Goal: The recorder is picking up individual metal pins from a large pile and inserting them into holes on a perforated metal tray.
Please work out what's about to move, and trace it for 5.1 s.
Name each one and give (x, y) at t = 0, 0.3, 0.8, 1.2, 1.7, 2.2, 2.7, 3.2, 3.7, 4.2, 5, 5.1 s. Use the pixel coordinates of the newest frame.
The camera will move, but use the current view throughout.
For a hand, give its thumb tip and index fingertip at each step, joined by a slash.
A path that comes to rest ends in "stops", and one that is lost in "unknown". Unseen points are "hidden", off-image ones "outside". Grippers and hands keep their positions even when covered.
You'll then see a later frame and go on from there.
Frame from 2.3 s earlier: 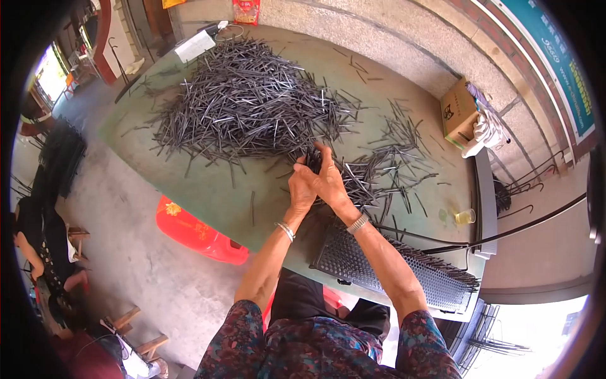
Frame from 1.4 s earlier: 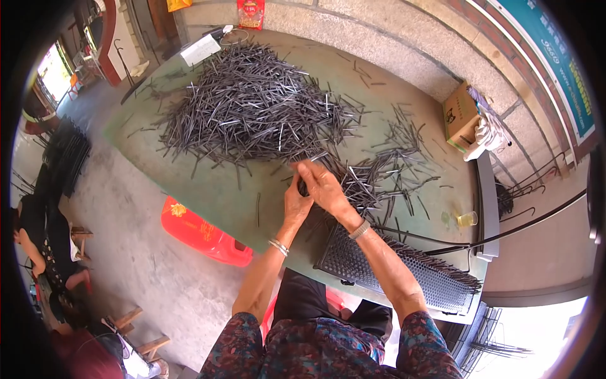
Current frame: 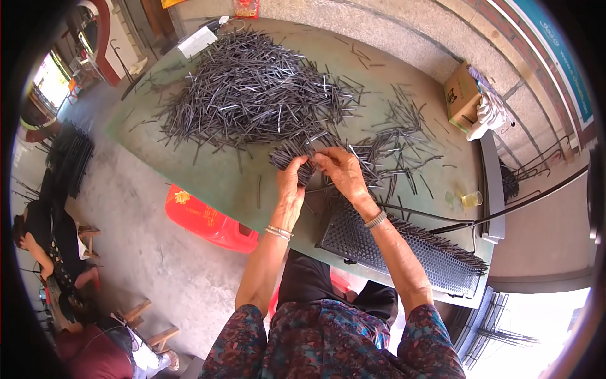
bundle of dark metal pins: (295, 163) (304, 169) (384, 239) (414, 281) (422, 284) (423, 284) (424, 283) (429, 284) (427, 285) (418, 280) stops
small pinch of metal pins: hidden (343, 173) (410, 271) (472, 286) (462, 262) (459, 252) hidden hidden hidden hidden hidden hidden
small pinch of metal pins: hidden hidden hidden hidden hidden hidden hidden hidden (438, 292) (461, 267) (459, 256) (459, 255)
left hand: (301, 155)/(302, 156) (312, 162)/(313, 163) (392, 250)/(395, 243) (419, 291)/(421, 286) (426, 291)/(424, 296) (428, 292)/(426, 295) (428, 290)/(426, 294) (434, 294)/(432, 293) (432, 296)/(431, 293) (427, 286)/(425, 284) (428, 290)/(424, 294) (429, 289)/(425, 293)
right hand: (319, 156)/(317, 156) (354, 161)/(347, 163) (435, 264)/(428, 258) (481, 289)/(477, 288) (468, 260)/(468, 260) (459, 256)/(461, 255) (455, 255)/(458, 253) (446, 282)/(442, 282) (444, 284)/(441, 285) (471, 264)/(472, 263) (466, 253)/(466, 254) (466, 252)/(465, 253)

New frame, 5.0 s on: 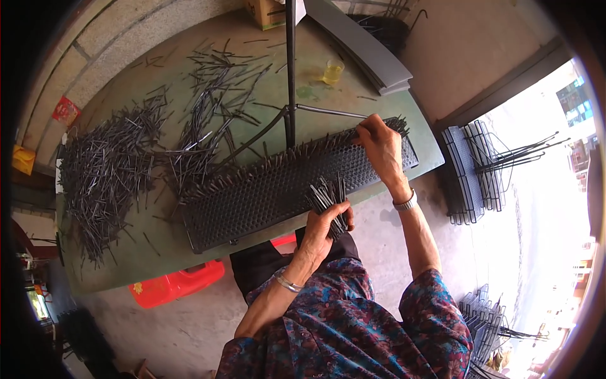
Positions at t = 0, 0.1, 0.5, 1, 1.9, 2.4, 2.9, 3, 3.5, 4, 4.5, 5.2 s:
bundle of dark metal pins: (329, 203) (329, 202) (326, 202) (326, 198) (338, 194) (347, 200) (348, 200) (349, 199) (339, 201) (313, 214) (283, 224) (271, 227)
small pinch of metal pins: hidden hidden hidden hidden (387, 172) (406, 130) (402, 125) (400, 122) (402, 123) hidden hidden hidden
left hand: (345, 203)/(345, 210) (344, 201)/(345, 208) (341, 201)/(342, 206) (342, 200)/(343, 204) (354, 195)/(355, 197) (362, 202)/(362, 205) (363, 201)/(363, 206) (364, 202)/(363, 205) (353, 202)/(353, 206) (327, 213)/(330, 213) (296, 222)/(301, 217) (285, 225)/(292, 222)
right hand: (361, 129)/(363, 129) (359, 129)/(361, 130) (348, 139)/(350, 135) (351, 155)/(354, 152) (407, 160)/(404, 161) (416, 125)/(415, 126) (406, 126)/(406, 123) (404, 126)/(404, 123) (405, 124)/(405, 122) (404, 123)/(407, 124) (424, 123)/(424, 120) (416, 138)/(410, 156)

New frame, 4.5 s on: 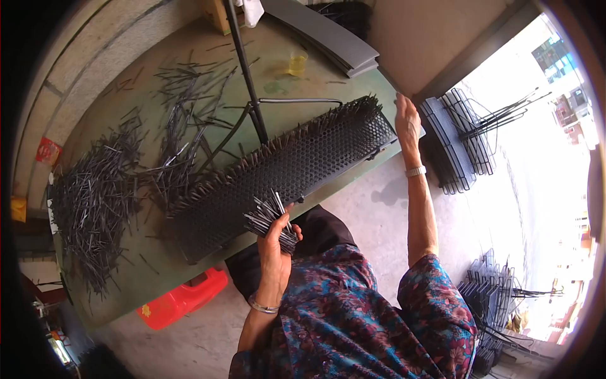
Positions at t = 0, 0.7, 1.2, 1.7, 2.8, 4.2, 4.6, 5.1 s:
bundle of dark metal pins: (272, 222) (261, 226) (272, 228) (318, 205) (323, 196) (326, 195) (330, 191) (332, 190)
perforated metal tray with hanger rod: (282, 179) (274, 182) (266, 186) (271, 185) stops
small pinch of metal pins: hidden hidden hidden (336, 189) (375, 125) (369, 125) hidden hidden
left hand: (284, 216)/(289, 211) (273, 221)/(280, 218) (283, 224)/(289, 227) (336, 205)/(339, 204) (333, 191)/(338, 187) (341, 192)/(344, 196) (344, 190)/(347, 195) (348, 190)/(351, 193)
right hand: (397, 98)/(397, 95) (392, 114)/(389, 134) (374, 123)/(368, 127) (338, 186)/(338, 185) (393, 118)/(395, 119) (377, 120)/(379, 121) (365, 142)/(365, 140) (351, 180)/(349, 177)

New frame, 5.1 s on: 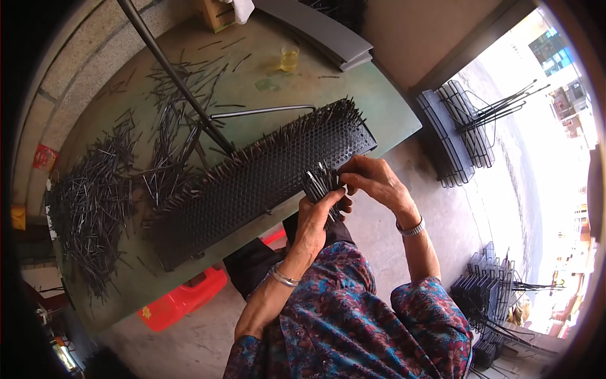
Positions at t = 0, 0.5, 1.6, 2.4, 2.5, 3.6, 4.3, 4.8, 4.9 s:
small pinch of metal pins: hidden (345, 180) (360, 115) hidden hidden hidden hidden hidden hidden
small pinch of metal pins: hidden hidden hidden hidden hidden hidden (347, 179) (348, 181) (355, 168)
right hand: (343, 177)/(341, 174) (351, 170)/(350, 170) (370, 111)/(371, 111) (342, 169)/(342, 168) (343, 169)/(343, 169) (351, 164)/(349, 168) (352, 166)/(351, 169) (360, 166)/(358, 165) (372, 151)/(370, 149)

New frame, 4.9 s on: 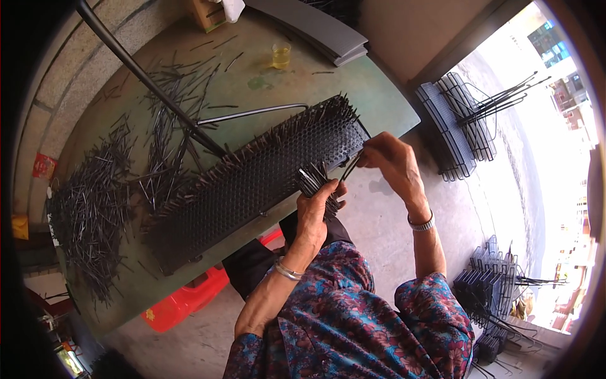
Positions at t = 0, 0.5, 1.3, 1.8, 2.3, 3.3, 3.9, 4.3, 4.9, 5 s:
small pinch of metal pins: (350, 167) (362, 114) (358, 117) (362, 117) hidden hidden hidden hidden hidden hidden
small pinch of metal pins: hidden hidden hidden hidden hidden (355, 114) (342, 109) (338, 105) hidden hidden
right hand: (368, 149)/(366, 147) (378, 111)/(379, 110) (365, 116)/(364, 112) (368, 113)/(368, 111) (345, 167)/(344, 169) (366, 110)/(367, 107) (350, 108)/(349, 104) (342, 114)/(343, 106) (339, 164)/(337, 162) (340, 163)/(337, 161)

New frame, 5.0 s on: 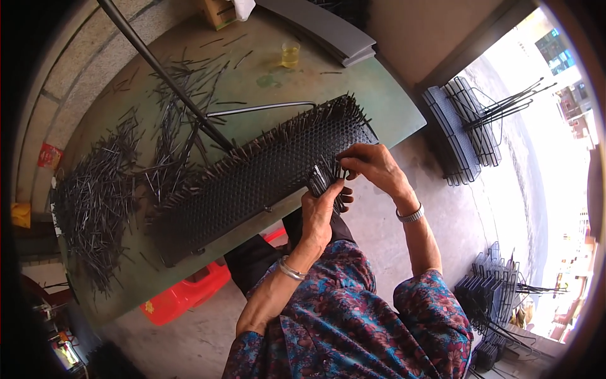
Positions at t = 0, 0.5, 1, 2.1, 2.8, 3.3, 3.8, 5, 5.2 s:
bundle of dark metal pins: (327, 180) (324, 181) (329, 184) hidden (329, 185) (329, 183) (328, 180) (337, 178) (337, 170)
small pinch of metal pins: hidden (343, 177) (365, 112) (362, 113) (360, 115) (359, 111) hidden hidden hidden
right hand: (345, 162)/(343, 159) (348, 160)/(348, 162) (377, 105)/(379, 105) (373, 108)/(377, 107) (369, 111)/(369, 109) (363, 113)/(364, 108) (351, 141)/(354, 130) (351, 162)/(350, 161) (362, 152)/(361, 151)

